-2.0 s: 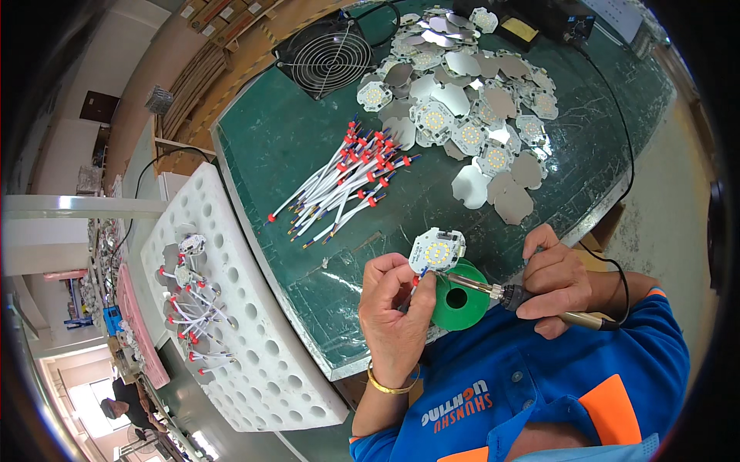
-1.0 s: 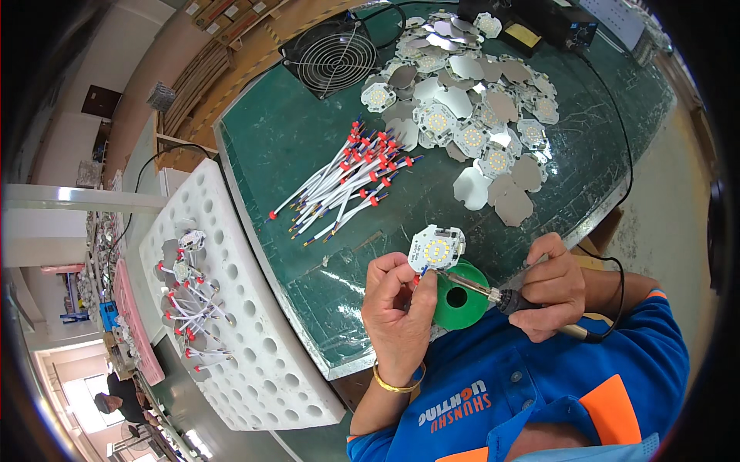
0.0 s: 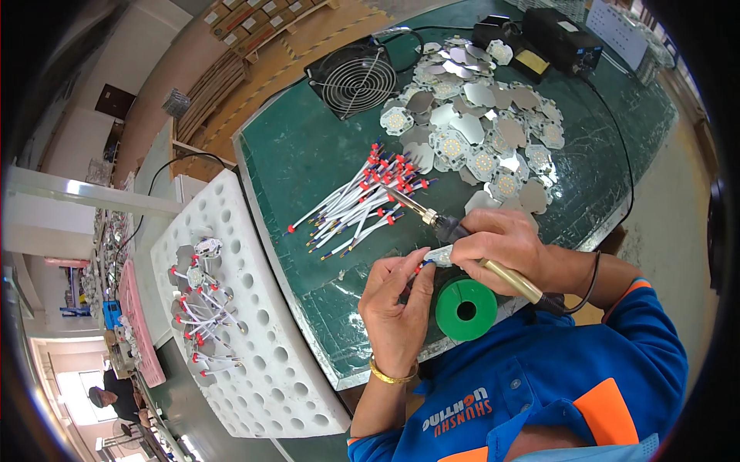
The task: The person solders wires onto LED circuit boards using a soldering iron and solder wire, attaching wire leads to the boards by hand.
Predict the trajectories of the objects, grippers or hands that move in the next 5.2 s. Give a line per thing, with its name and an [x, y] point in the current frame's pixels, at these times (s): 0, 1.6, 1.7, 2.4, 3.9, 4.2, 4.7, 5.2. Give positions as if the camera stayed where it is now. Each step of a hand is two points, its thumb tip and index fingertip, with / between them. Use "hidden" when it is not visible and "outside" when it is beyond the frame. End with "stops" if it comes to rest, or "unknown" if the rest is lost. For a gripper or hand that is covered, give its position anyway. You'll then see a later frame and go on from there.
soldering iron: [451, 231] [471, 287] [470, 287] [446, 184] [436, 176] [438, 175] [486, 192] [513, 233]
white LED circuit board: [441, 255] [451, 275] [448, 273] [461, 252] [427, 222] [429, 221] [410, 228] [423, 232]
left hand: [430, 272]/[421, 250] [443, 281]/[437, 268] [441, 279]/[436, 266] [438, 264]/[431, 251] [405, 235]/[413, 218] [414, 234]/[415, 219] [387, 245]/[386, 228] [398, 247]/[394, 233]
right hand: [462, 257]/[457, 252] [477, 321]/[468, 316] [476, 320]/[469, 316] [440, 262]/[452, 242] [436, 216]/[443, 207] [438, 215]/[445, 206] [523, 285]/[486, 216] [542, 249]/[526, 251]

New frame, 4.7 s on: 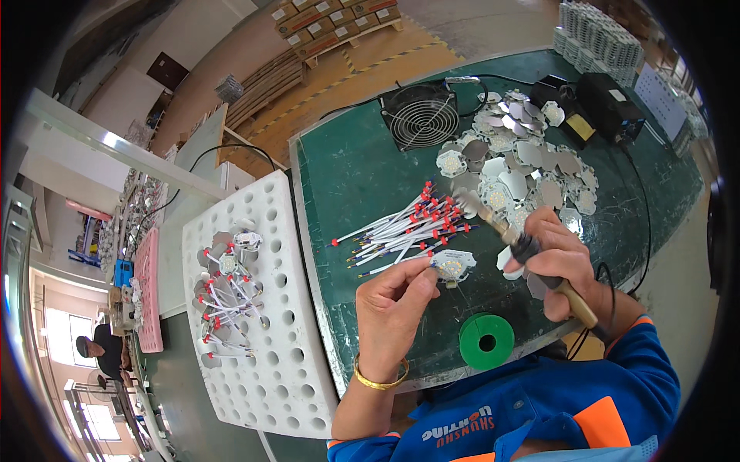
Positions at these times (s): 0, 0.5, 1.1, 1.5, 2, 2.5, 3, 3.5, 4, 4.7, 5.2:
soldering iron: [525, 248] [539, 286] [531, 286] [524, 272] [524, 263] [491, 249] [489, 231] [512, 242] [502, 241] [488, 241] [491, 212]
white LED circuit board: [453, 266] [464, 271] [464, 271] [462, 266] [464, 265] [487, 274] [480, 266] [367, 259] [398, 249] [422, 250] [436, 249]
white LED circuit board: [509, 262] [509, 262] [509, 262] [509, 262] [509, 262] [508, 262] [508, 262] [508, 263] [494, 259] [467, 253] [467, 255]
white wire lead with red clip: hidden hidden hidden hidden hidden hidden [457, 281] [389, 269] [409, 255] [439, 292] [446, 297]
left hand: [431, 276]/[432, 260] [440, 280]/[439, 267] [442, 282]/[441, 266] [439, 269]/[442, 257] [442, 268]/[446, 258] [466, 266]/[468, 259] [445, 252]/[466, 275] [419, 252]/[420, 244] [425, 260]/[419, 251] [429, 250]/[443, 250] [445, 259]/[447, 259]
right hand: [538, 329]/[520, 268] [559, 303]/[546, 302] [546, 295]/[539, 304] [541, 279]/[533, 288] [535, 272]/[530, 271] [499, 275]/[499, 266] [494, 253]/[499, 244] [515, 282]/[514, 265] [515, 270]/[505, 263] [486, 276]/[480, 266] [479, 268]/[487, 247]

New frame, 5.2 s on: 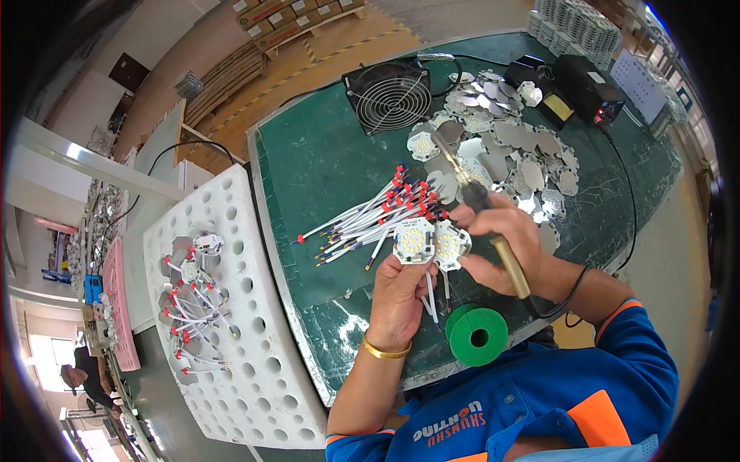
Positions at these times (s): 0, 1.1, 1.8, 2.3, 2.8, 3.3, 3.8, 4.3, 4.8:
soldering iron: [475, 198] [486, 181] [489, 202] [485, 192] [482, 190] [487, 202] [486, 174] [468, 196] [464, 207]
white LED circuit board: [414, 240] [408, 262] [432, 264] [449, 267] [429, 260] [414, 256] [388, 251] [412, 269] [417, 271]
white LED circuit board: [451, 245] [468, 220] [463, 232] [466, 224] [465, 227] [465, 240] [472, 212] [458, 232] [452, 243]
white wire lead with red clip: [429, 291] [430, 292] [427, 282] [425, 276] [427, 308] [429, 291] [422, 274] hidden hidden
white wire lead with red clip: [425, 300] [441, 279] hidden hidden [431, 309] [433, 308] [433, 280] [435, 260] [429, 261]
left hand: [424, 251]/[427, 250] [445, 260]/[443, 247] [440, 271]/[435, 249] [443, 266]/[440, 248] [438, 259]/[443, 251] [439, 254]/[446, 251] [428, 253]/[441, 248] [445, 261]/[441, 254] [447, 265]/[441, 258]
right hand: [464, 259]/[475, 236] [478, 225]/[492, 205] [478, 238]/[491, 231] [480, 232]/[494, 220] [479, 234]/[491, 215] [475, 241]/[491, 230] [484, 219]/[495, 199] [470, 238]/[478, 220] [467, 246]/[479, 232]

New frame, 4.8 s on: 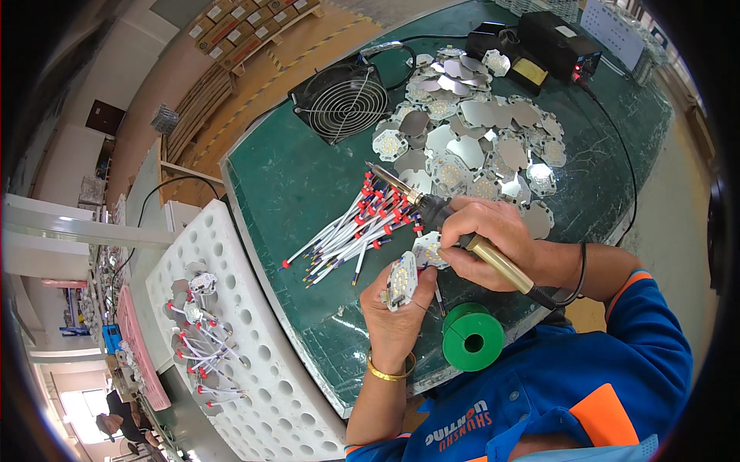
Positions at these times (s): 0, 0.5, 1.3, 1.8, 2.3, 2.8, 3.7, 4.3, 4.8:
soldering iron: [435, 211] [434, 211] [519, 302] [513, 302] [504, 297] [509, 281] [460, 222] [458, 228] [497, 225]
white LED circuit board: [401, 281] [389, 279] [366, 311] [370, 316] [365, 315] [358, 293] [381, 272] [349, 296] [341, 308]
white LED circuit board: [430, 249] [424, 245] [400, 254] [404, 257] [398, 254] [398, 246] [444, 257] [444, 260] [441, 265]
white wire lead with red clip: hidden hidden hidden hidden hidden hidden [411, 296] [387, 303] [377, 311]
white wire lead with red clip: [411, 269] [405, 271] [386, 287] [389, 290] [383, 291] [381, 289] [421, 320] [428, 315] hidden
left hand: [431, 271]/[424, 264] [424, 269]/[420, 267] [400, 282]/[395, 295] [403, 287]/[398, 297] [398, 284]/[395, 299] [399, 274]/[394, 276] [423, 276]/[427, 257] [429, 280]/[428, 261] [419, 282]/[417, 267]
right hand: [446, 251]/[453, 238] [445, 263]/[450, 238] [538, 333]/[535, 324] [534, 325]/[527, 311] [524, 307]/[518, 304] [529, 298]/[522, 284] [461, 256]/[466, 252] [453, 264]/[468, 256] [496, 283]/[493, 250]

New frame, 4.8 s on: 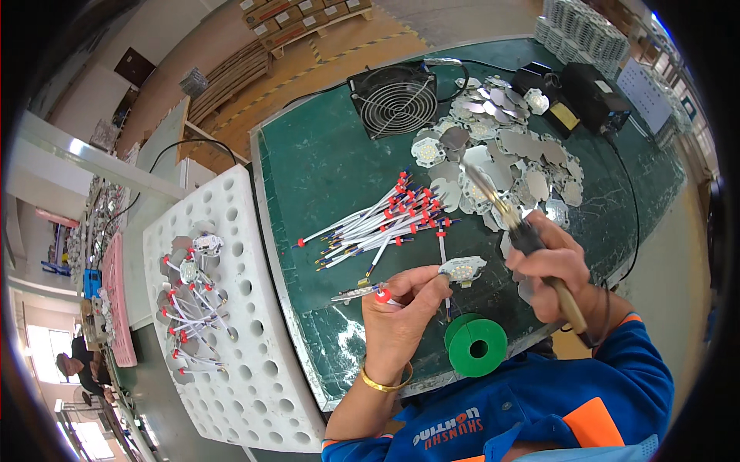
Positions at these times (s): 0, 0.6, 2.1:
soldering iron: [525, 237] [545, 301] [487, 244]
white LED circuit board: [357, 293] [347, 309] [370, 286]
white LED circuit board: [462, 269] [470, 279] [477, 276]
white wire lead with red clip: [393, 303] [391, 316] [406, 293]
left hand: [440, 280]/[439, 267] [445, 295]/[446, 279] [455, 276]/[454, 264]
right hand: [515, 290]/[519, 259] [574, 331]/[556, 316] [488, 275]/[493, 268]

